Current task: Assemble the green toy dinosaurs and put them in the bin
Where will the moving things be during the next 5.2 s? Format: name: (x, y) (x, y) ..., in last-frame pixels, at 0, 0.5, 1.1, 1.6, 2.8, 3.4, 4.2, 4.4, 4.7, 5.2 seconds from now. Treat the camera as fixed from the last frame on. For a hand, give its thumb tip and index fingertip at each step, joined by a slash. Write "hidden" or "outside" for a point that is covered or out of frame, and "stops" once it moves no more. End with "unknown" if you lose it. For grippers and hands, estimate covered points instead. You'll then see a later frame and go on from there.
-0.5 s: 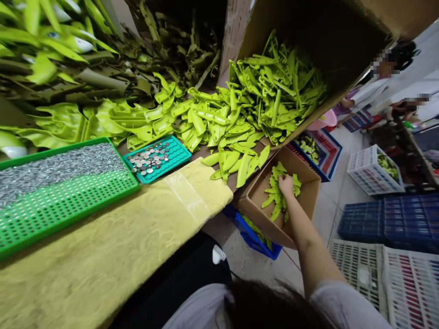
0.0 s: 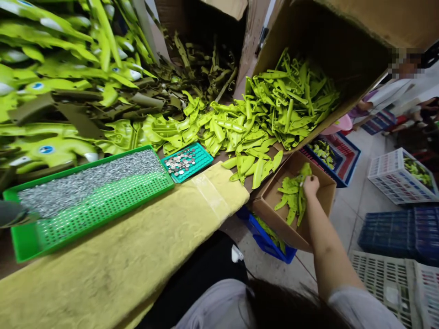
hollow green dinosaur body half: (305, 174) (191, 215) (163, 222) (157, 223) (149, 229) (151, 239) (165, 220) (161, 221) (162, 224) (167, 215)
right hand: (306, 171)/(311, 171) (219, 241)/(204, 225) (177, 177)/(179, 178) (168, 209)/(171, 206) (158, 201)/(160, 197) (167, 232)/(170, 225) (161, 236)/(183, 219) (157, 238)/(181, 220) (160, 237)/(177, 223) (169, 233)/(172, 225)

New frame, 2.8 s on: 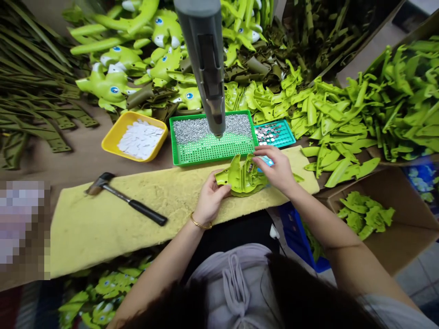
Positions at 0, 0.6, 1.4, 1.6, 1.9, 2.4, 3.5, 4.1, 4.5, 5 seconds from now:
hollow green dinosaur body half: (244, 176) (239, 184) (251, 175) (248, 175) (249, 177) (254, 172) (250, 173) (258, 175) (262, 175) (258, 172)
long olive slotted blade: hidden hidden hidden (36, 121) outside (180, 179) (199, 181) (203, 187) (203, 187) (199, 188)
left hand: (231, 185)/(225, 172) (267, 224)/(250, 192) (77, 116)/(89, 122) (78, 118)/(84, 124) outside (239, 181)/(237, 170) (185, 192)/(173, 189) (197, 195)/(189, 187) (261, 187)/(262, 189) (245, 177)/(246, 172)
right hand: (255, 158)/(254, 156) (253, 184)/(254, 181) (249, 185)/(257, 180) (248, 185)/(256, 181) (248, 186)/(253, 182) (254, 185)/(254, 181) (250, 178)/(248, 171) (272, 169)/(269, 163) (281, 186)/(284, 174) (257, 188)/(251, 178)

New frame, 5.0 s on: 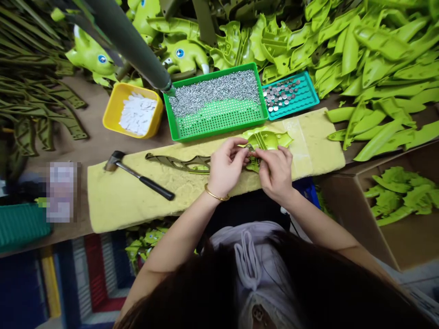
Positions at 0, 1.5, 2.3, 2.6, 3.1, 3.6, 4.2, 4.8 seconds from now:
left hand: (248, 150)/(249, 144) (249, 169)/(252, 160) (252, 169)/(252, 164) (253, 169)/(253, 163) (251, 164)/(254, 157) (252, 166)/(251, 162) (251, 166)/(247, 158) (251, 172)/(256, 164)
right hand: (262, 163)/(254, 151) (249, 160)/(262, 164) (259, 161)/(266, 156) (265, 165)/(265, 158) (255, 168)/(256, 158) (255, 164)/(250, 158) (256, 162)/(257, 162) (259, 170)/(262, 162)

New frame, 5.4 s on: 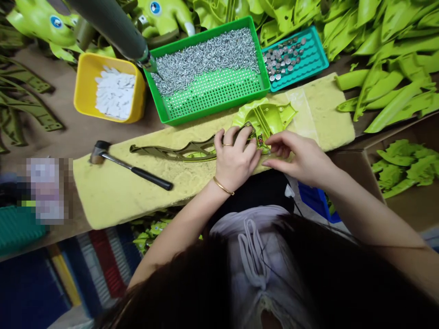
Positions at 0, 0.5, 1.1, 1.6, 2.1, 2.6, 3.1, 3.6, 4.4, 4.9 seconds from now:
hollow green dinosaur body half: (265, 120) (265, 120) (263, 120) (263, 119) (261, 116) (248, 128) (243, 128) hidden hidden hidden
long olive slotted blade: (191, 149) (191, 150) (191, 150) (187, 149) (184, 149) (172, 153) stops
left hand: (260, 151)/(259, 144) (263, 140)/(256, 145) (263, 140)/(257, 145) (268, 135)/(256, 140) (261, 137)/(252, 141) (247, 155)/(242, 145) (235, 156)/(237, 145) unknown
right hand: (263, 161)/(263, 149) (271, 144)/(269, 142) (270, 151)/(266, 147) (268, 148)/(266, 149) (263, 147)/(264, 150) (245, 17)/(249, 16) unknown

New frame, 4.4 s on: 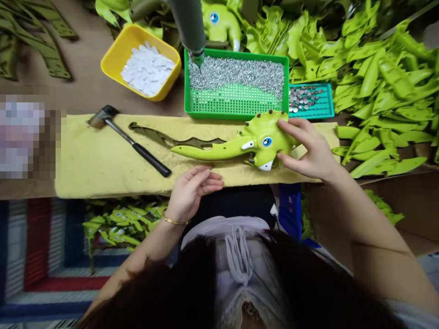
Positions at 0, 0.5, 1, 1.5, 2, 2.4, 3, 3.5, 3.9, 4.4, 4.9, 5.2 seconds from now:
long olive slotted blade: (189, 142) (189, 142) (184, 136) (210, 132) (213, 147) (139, 148) (167, 133) (165, 131) (170, 137) (170, 150) (178, 145) (176, 147)
green dinosaur body half with blue eye: (261, 143) (257, 145) (256, 142) (259, 139) (283, 139) (291, 132) (254, 137) (255, 134) (257, 143) (264, 150) (265, 149) (265, 141)
long olive slotted blade: hidden hidden hidden hidden hidden hidden hidden outside outside outside (434, 127) outside
left hand: (214, 174)/(213, 171) (213, 171)/(213, 167) (205, 145)/(203, 150) (185, 159)/(183, 149) (222, 154)/(227, 136) (222, 150)/(233, 134) (245, 148)/(250, 120) (260, 145)/(256, 100) (264, 150)/(259, 121) (274, 167)/(273, 138) (275, 168)/(273, 135) (276, 161)/(271, 127)
right hand: (281, 156)/(278, 122) (272, 156)/(266, 127) (269, 157)/(267, 129) (291, 123)/(286, 147) (284, 154)/(282, 132) (235, 151)/(233, 138) outside/(393, 0) outside unknown

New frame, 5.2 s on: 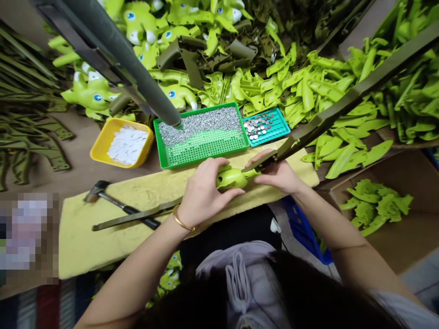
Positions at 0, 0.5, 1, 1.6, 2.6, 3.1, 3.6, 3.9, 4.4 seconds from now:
long olive slotted blade: (145, 214) (110, 196) (92, 206) hidden (126, 197) (154, 184) (157, 189) (141, 191) (136, 198)
green dinosaur body half with blue eye: (228, 178) (219, 177) (223, 166) (221, 168) (229, 173) (217, 171) (212, 177) (204, 180) (196, 181)
long olive slotted blade: (343, 103) (294, 104) (277, 94) (280, 73) (327, 95) (286, 102) (276, 117) (270, 115) (264, 113)
short olive sleeve piece: hidden hidden (302, 13) (253, 148) (258, 161) (249, 148) (246, 152) (241, 152) (236, 152)
small green tail piece: hidden hidden hidden hidden hidden hidden (352, 144) (349, 134) (330, 114)
left hand: (244, 191)/(229, 165) (229, 182)/(231, 164) (236, 169)/(232, 153) (242, 163)/(238, 148) (253, 179)/(237, 169) (259, 154)/(251, 152) (257, 156)/(248, 151) (250, 157)/(241, 152) (244, 159)/(238, 152)
right hand: (254, 179)/(253, 164) (275, 96)/(271, 96) (294, 36)/(300, 32) (247, 155)/(253, 149) (232, 164)/(235, 167) (304, 152)/(317, 154) (346, 138)/(367, 141) (341, 129)/(354, 126) (314, 123)/(315, 118)

